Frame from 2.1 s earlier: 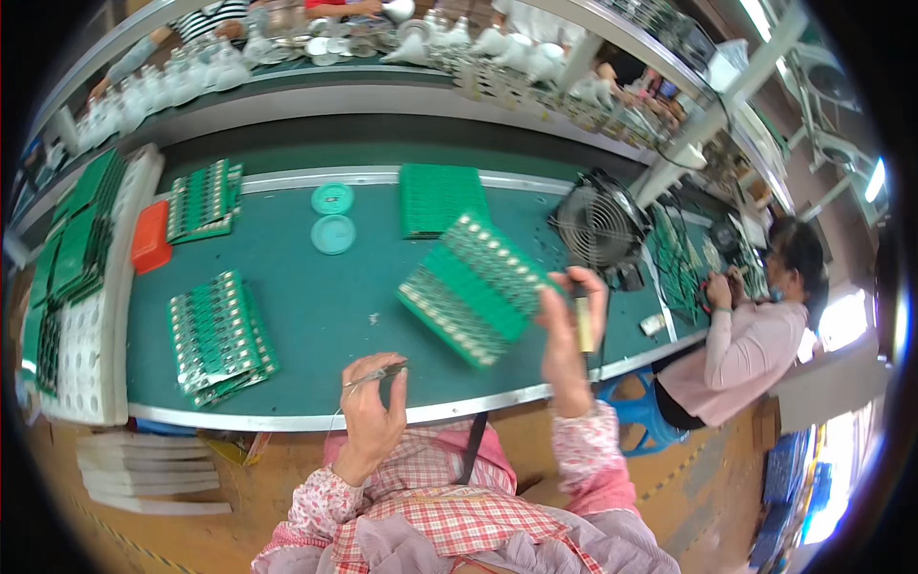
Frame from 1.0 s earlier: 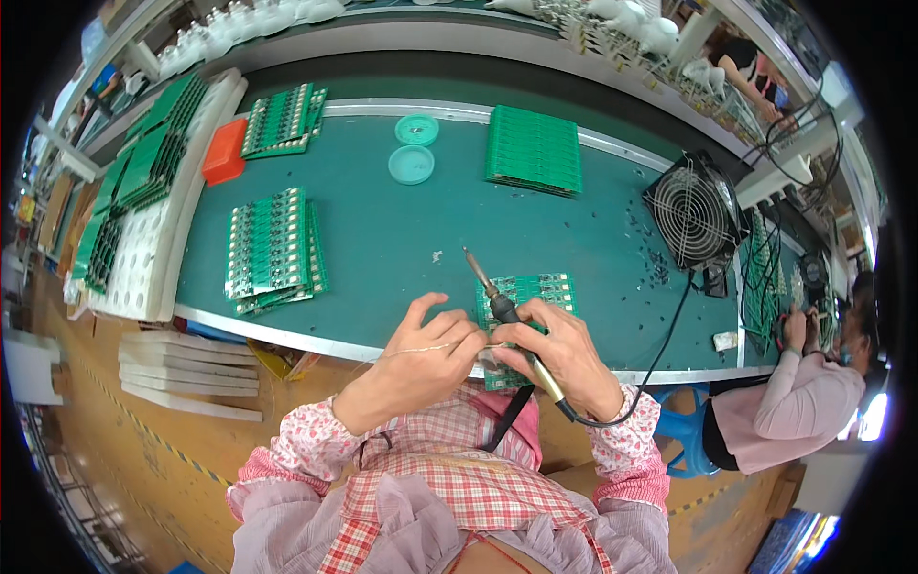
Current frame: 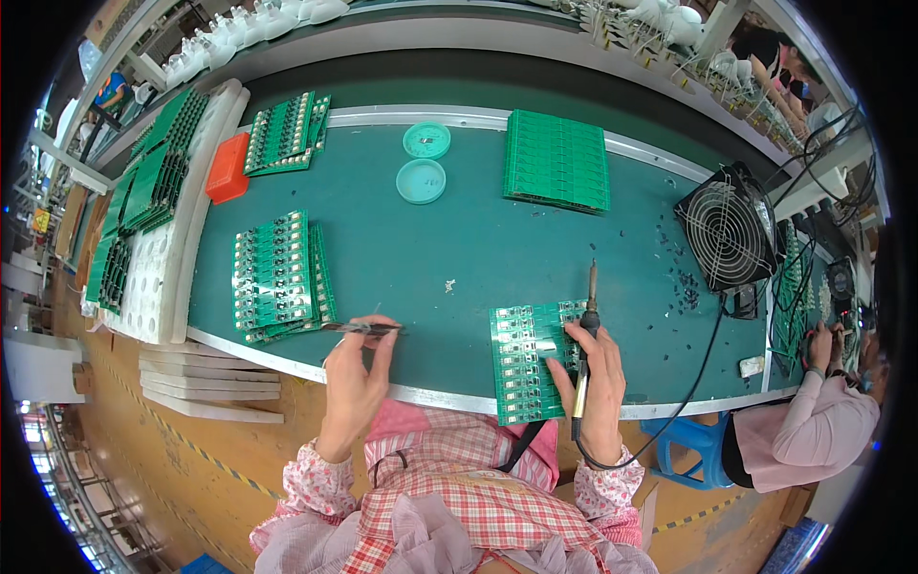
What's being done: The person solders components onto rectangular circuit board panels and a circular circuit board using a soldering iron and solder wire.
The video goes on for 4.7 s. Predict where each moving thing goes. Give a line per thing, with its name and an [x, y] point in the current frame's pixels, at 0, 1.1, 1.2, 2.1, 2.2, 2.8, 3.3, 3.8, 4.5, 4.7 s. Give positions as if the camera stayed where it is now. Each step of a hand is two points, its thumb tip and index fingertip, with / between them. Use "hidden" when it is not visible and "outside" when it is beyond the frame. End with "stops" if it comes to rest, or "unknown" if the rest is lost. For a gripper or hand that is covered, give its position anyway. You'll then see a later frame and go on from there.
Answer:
soldering iron: [587, 344] [594, 343] [589, 345] [583, 346] [584, 346] [590, 357] [574, 364] [573, 368] [567, 372] [561, 373]
metal tweezers: [364, 329] [380, 329] [385, 324] [466, 312] [467, 312] [472, 314] stops
thin solder wire: [341, 339] [353, 338] [359, 337] [421, 320] [422, 321] [424, 323] stops
left hand: [389, 335]/[385, 324] [400, 328]/[398, 322] [405, 323]/[404, 317] [480, 320]/[481, 315] stops
right hand: [551, 364]/[572, 328] [561, 359]/[581, 330] [557, 360]/[575, 329] [548, 361]/[569, 329] [549, 362]/[569, 330] [562, 357]/[574, 340] [559, 367]/[559, 357] [555, 371]/[556, 361] [543, 364]/[545, 354] [538, 367]/[539, 359]

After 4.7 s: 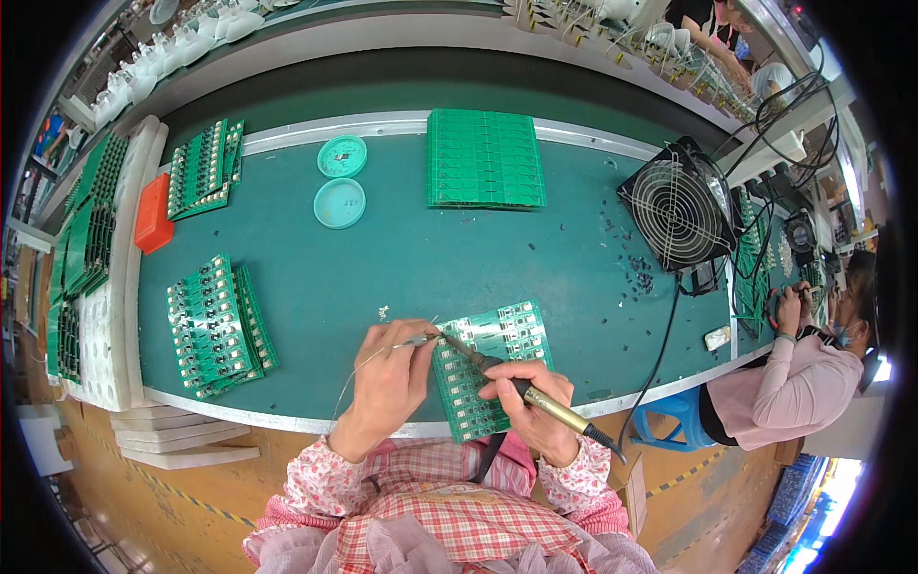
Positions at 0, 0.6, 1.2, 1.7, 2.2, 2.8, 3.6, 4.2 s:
soldering iron: [516, 385] [497, 399] [544, 392] [529, 385] [520, 386] [515, 383] [521, 393] [523, 358]
metal tweezers: [417, 339] [417, 339] [416, 338] [416, 338] [415, 339] [415, 341] [416, 339] [390, 336]
right hand: [491, 382]/[491, 372] [472, 399]/[473, 386] [524, 390]/[531, 378] [512, 384]/[519, 371] [497, 390]/[504, 380] [492, 376]/[495, 367] [496, 391]/[502, 384] [491, 383]/[507, 344]

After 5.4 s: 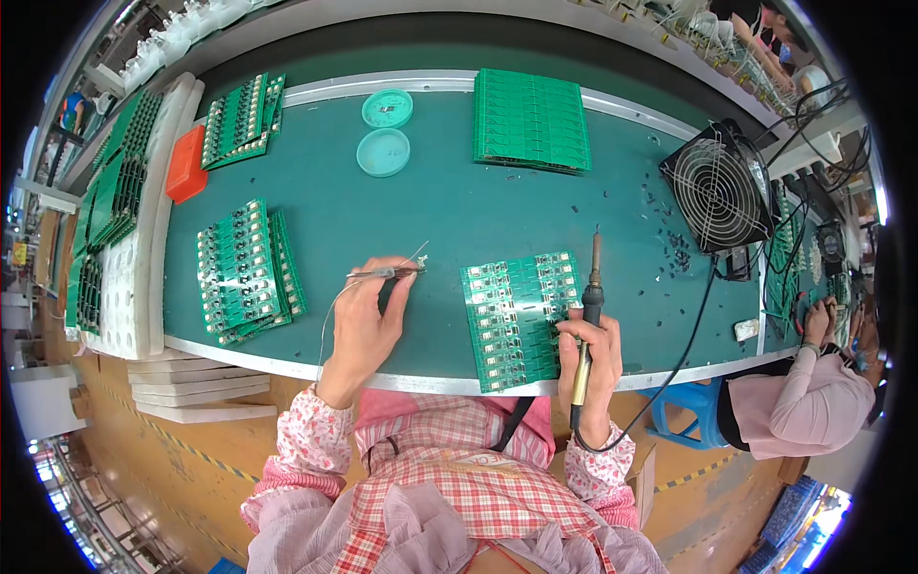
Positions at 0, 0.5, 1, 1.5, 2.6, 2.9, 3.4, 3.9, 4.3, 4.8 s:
soldering iron: [590, 323] [590, 326] [595, 335] [595, 335] [567, 355] [566, 356] [547, 353] [548, 354] [560, 346] [560, 345]
metal tweezers: [384, 273] [385, 278] [431, 287] [442, 292] [446, 296] stops
thin solder wire: [344, 290] [344, 290] [386, 305] [395, 305] stops
left hand: [406, 279]/[406, 273] [405, 282]/[407, 275] [450, 295]/[452, 288] [457, 298]/[460, 287] [457, 302]/[463, 287] [458, 302]/[464, 287] [460, 302]/[463, 294] [461, 301]/[462, 297] [462, 300]/[465, 291] [462, 298]/[465, 287]
right hand: [559, 335]/[565, 325] [558, 336]/[566, 325] [567, 338]/[578, 327] [569, 339]/[579, 329] [548, 362]/[555, 347] [548, 361]/[553, 350] [523, 344]/[528, 335] [529, 350]/[533, 340] [541, 361]/[546, 337] [541, 337]/[545, 326]

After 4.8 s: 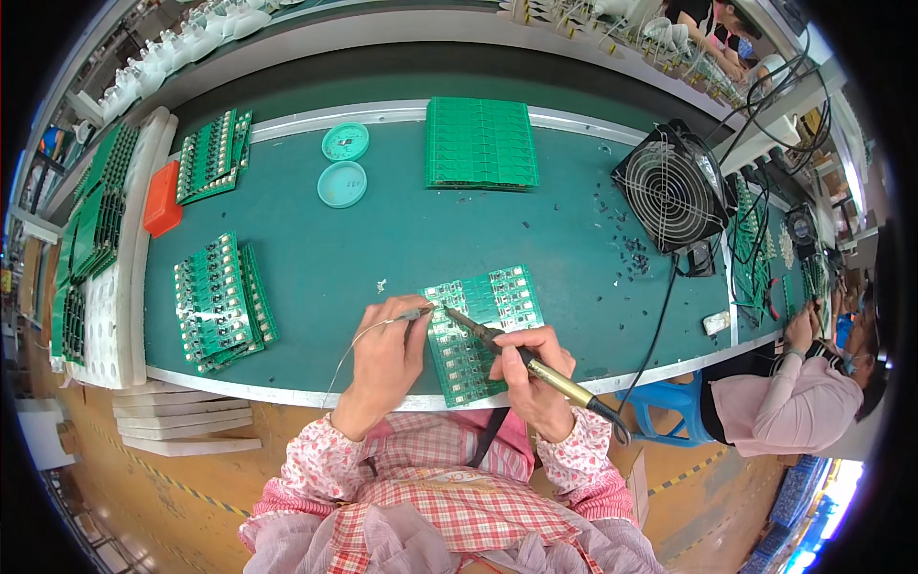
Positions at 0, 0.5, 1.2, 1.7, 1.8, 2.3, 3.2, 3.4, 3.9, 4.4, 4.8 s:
green circuit board panel: [483, 336] [483, 336] [483, 336] [483, 336] [483, 336] [483, 336] [483, 336] [483, 336] [478, 334] [472, 321] [473, 322]
soldering iron: [519, 356] [508, 358] [615, 360] [732, 270] [715, 265] [543, 360] [513, 362] [524, 361] [505, 341] [523, 332] [526, 336]
metal tweezers: [410, 314] [416, 315] [408, 315] [393, 307] [387, 311] [411, 316] [415, 318] [417, 318] [388, 318] [341, 298] [343, 307]
thin solder wire: [363, 333] [366, 334] [363, 333] [355, 323] [349, 329] [364, 334] [369, 334] [370, 334] [344, 337] [305, 321] [309, 327]
left hand: [422, 319]/[424, 308] [425, 319]/[427, 307] [422, 320]/[424, 310] [411, 315]/[411, 309] [407, 318]/[408, 311] [421, 320]/[424, 309] [425, 321]/[428, 309] [426, 321]/[428, 309] [405, 323]/[404, 315] [361, 303]/[359, 296] [362, 309]/[361, 302]
right hand: [499, 350]/[503, 339] [484, 351]/[488, 342] [616, 352]/[612, 345] [725, 253]/[732, 241] [714, 247]/[721, 233] [528, 350]/[534, 344] [488, 355]/[501, 347] [502, 358]/[515, 347] [468, 371]/[490, 318] [483, 353]/[510, 313] [491, 354]/[511, 320]

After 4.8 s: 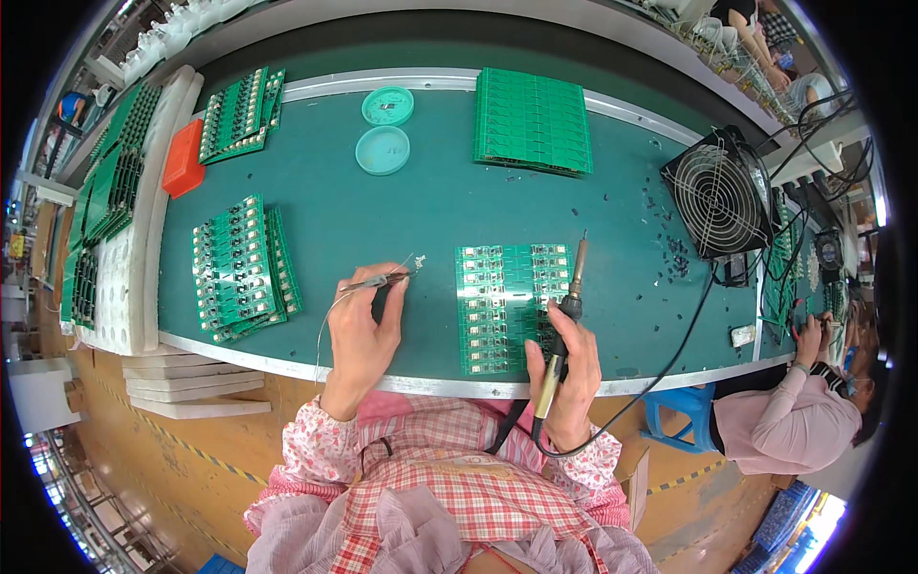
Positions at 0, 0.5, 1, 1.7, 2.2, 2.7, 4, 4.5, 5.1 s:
soldering iron: [565, 329] [566, 335] [569, 347] [569, 347] [557, 355] [554, 353] [535, 346] [562, 358] [553, 320]
metal tweezers: [376, 281] [380, 283] [427, 284] [437, 289] [441, 287] [442, 287] [446, 288] [447, 287] [377, 274]
thin solder wire: [337, 300] [341, 301] [376, 296] [387, 297] [388, 298] [390, 297] [391, 298] [390, 298] [338, 296]
left hand: [396, 284]/[396, 277] [399, 283]/[399, 277] [441, 289]/[443, 281] [450, 292]/[455, 283] [452, 293]/[456, 285] [452, 293]/[458, 284] [456, 293]/[461, 281] [458, 291]/[461, 281] [401, 282]/[398, 274]
right hand: [527, 343]/[553, 311] [538, 342]/[556, 316] [543, 351]/[559, 332] [545, 353]/[559, 334] [543, 363]/[547, 345] [536, 358]/[539, 342] [510, 340]/[513, 327] [537, 358]/[545, 339] [517, 343]/[538, 302]

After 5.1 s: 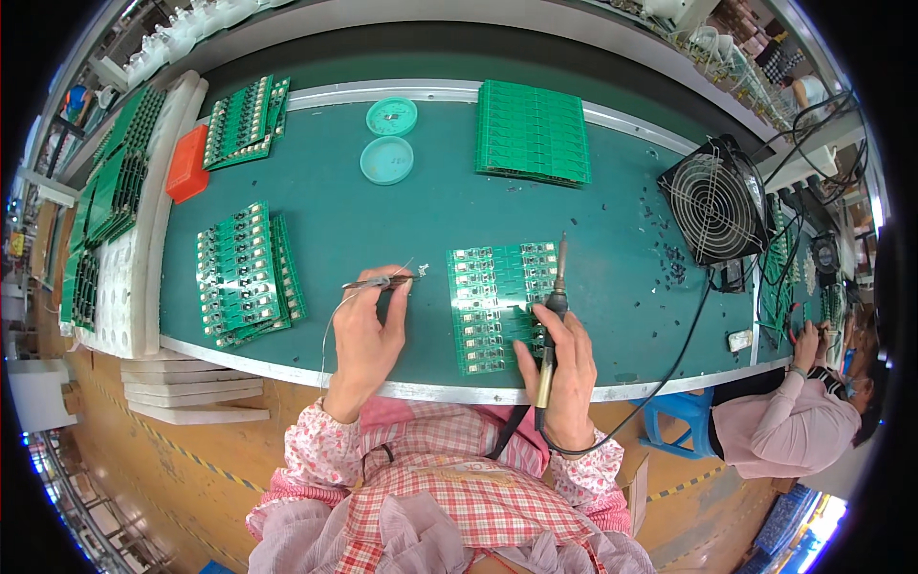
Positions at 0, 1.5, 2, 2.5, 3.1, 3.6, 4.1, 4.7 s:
soldering iron: [552, 327] [562, 338] [562, 339] [561, 339] [561, 339] [560, 339] [556, 371] [548, 367]
metal tweezers: [380, 281] [384, 283] [411, 289] [426, 301] [434, 303] [439, 302] stops
thin solder wire: [341, 303] [345, 302] [365, 304] [376, 310] [384, 312] stops
left hand: [404, 290]/[400, 282] [403, 286]/[403, 280] [430, 294]/[432, 286] [439, 306]/[441, 302] [446, 308]/[450, 300] [447, 307]/[453, 295] stops
right hand: [518, 350]/[538, 310] [534, 348]/[550, 320] [534, 348]/[551, 320] [533, 350]/[550, 322] [532, 352]/[550, 323] [531, 352]/[549, 324] [541, 378]/[543, 366] [531, 372]/[535, 361]

